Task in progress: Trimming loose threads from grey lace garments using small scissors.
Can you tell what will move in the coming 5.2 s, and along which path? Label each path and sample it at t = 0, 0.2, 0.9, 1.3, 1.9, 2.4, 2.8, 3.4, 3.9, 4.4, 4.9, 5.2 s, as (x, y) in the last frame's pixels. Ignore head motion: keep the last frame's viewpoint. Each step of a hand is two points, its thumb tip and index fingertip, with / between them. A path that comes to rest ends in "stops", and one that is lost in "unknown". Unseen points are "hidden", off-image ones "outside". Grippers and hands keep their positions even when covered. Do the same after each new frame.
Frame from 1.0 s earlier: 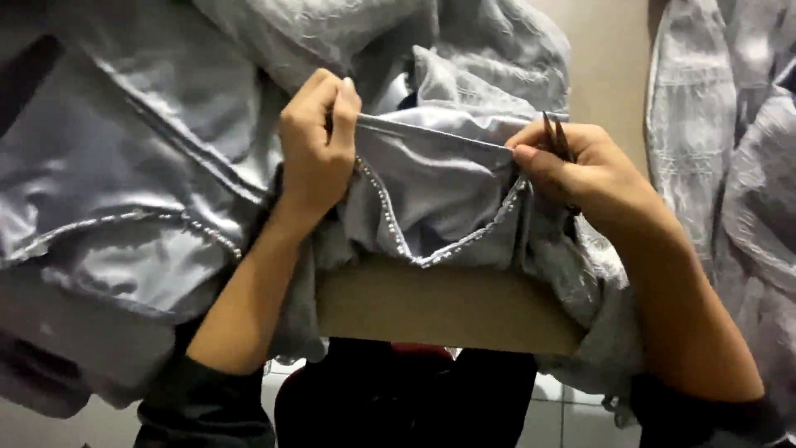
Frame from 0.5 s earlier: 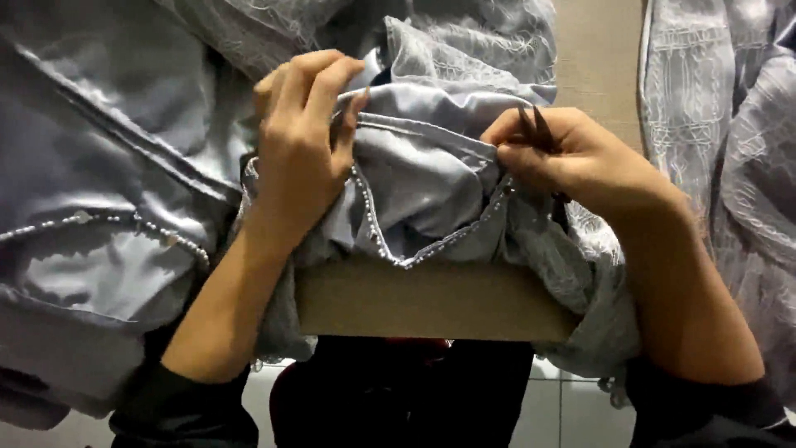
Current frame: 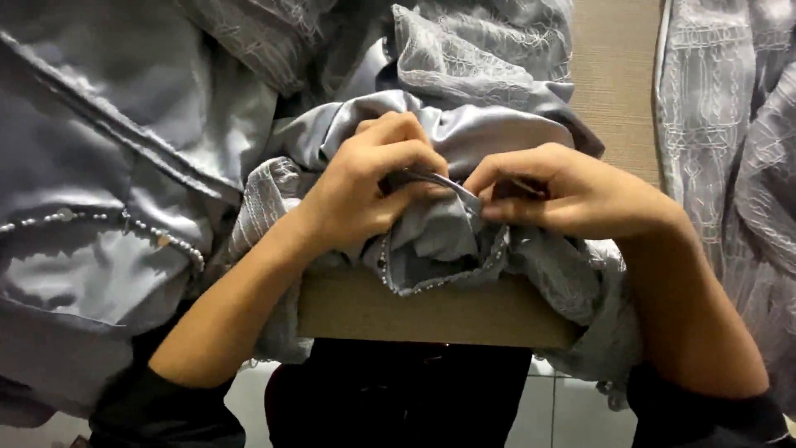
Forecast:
grey satin and lace garment with beaded neckline: (435, 187) (439, 191) (441, 192) (443, 192) (444, 191) (444, 192) (451, 176) (455, 156) (454, 153) (448, 158) stops
small thread scissors: (529, 189) (513, 192) (472, 192) (466, 185) (466, 183) (466, 176) (555, 145) (583, 124) (506, 209) (502, 231) (497, 256) (479, 251)
left hand: (446, 192)/(443, 176) (447, 196)/(446, 179) (446, 199)/(446, 181) (447, 199)/(446, 180) (447, 199)/(445, 182) (447, 199)/(446, 180) (431, 151)/(424, 114) (422, 187)/(434, 185) (423, 181)/(423, 194) (415, 210)/(409, 221) (444, 206)/(460, 180) (453, 198)/(452, 198)
right hand: (481, 216)/(463, 211) (484, 229)/(462, 209) (478, 198)/(470, 220) (475, 196)/(471, 212) (475, 194)/(475, 213) (474, 187)/(474, 202) (507, 173)/(506, 131) (517, 123)/(538, 87) (483, 174)/(476, 169) (483, 188)/(474, 190) (487, 201)/(481, 208) (474, 201)/(469, 209)

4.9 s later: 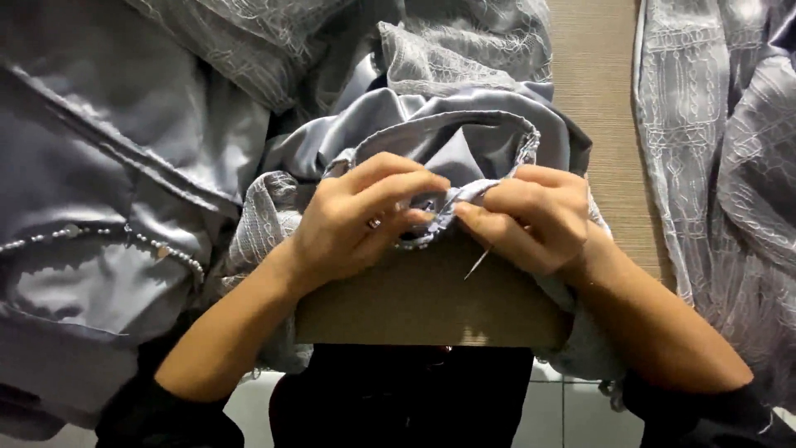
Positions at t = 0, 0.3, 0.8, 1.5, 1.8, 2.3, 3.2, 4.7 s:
grey satin and lace garment with beaded neckline: (433, 164) (437, 166) (438, 164) (436, 164) (439, 162) (433, 163) (439, 176) (452, 180)
small thread scissors: (483, 255) (464, 251) (471, 235) (460, 234) (462, 229) (481, 216) (536, 124) (568, 92)
left hand: (428, 209)/(442, 183) (437, 202)/(436, 201) (427, 187)/(428, 192) (421, 193)/(442, 202) (419, 192)/(444, 201) (411, 184)/(421, 188) (341, 276)/(348, 264) (416, 203)/(420, 168)
right hand: (470, 203)/(466, 210) (457, 203)/(455, 212) (463, 205)/(451, 209) (453, 194)/(434, 201) (449, 192)/(433, 197) (444, 234)/(445, 205) (489, 144)/(505, 122) (520, 89)/(528, 99)

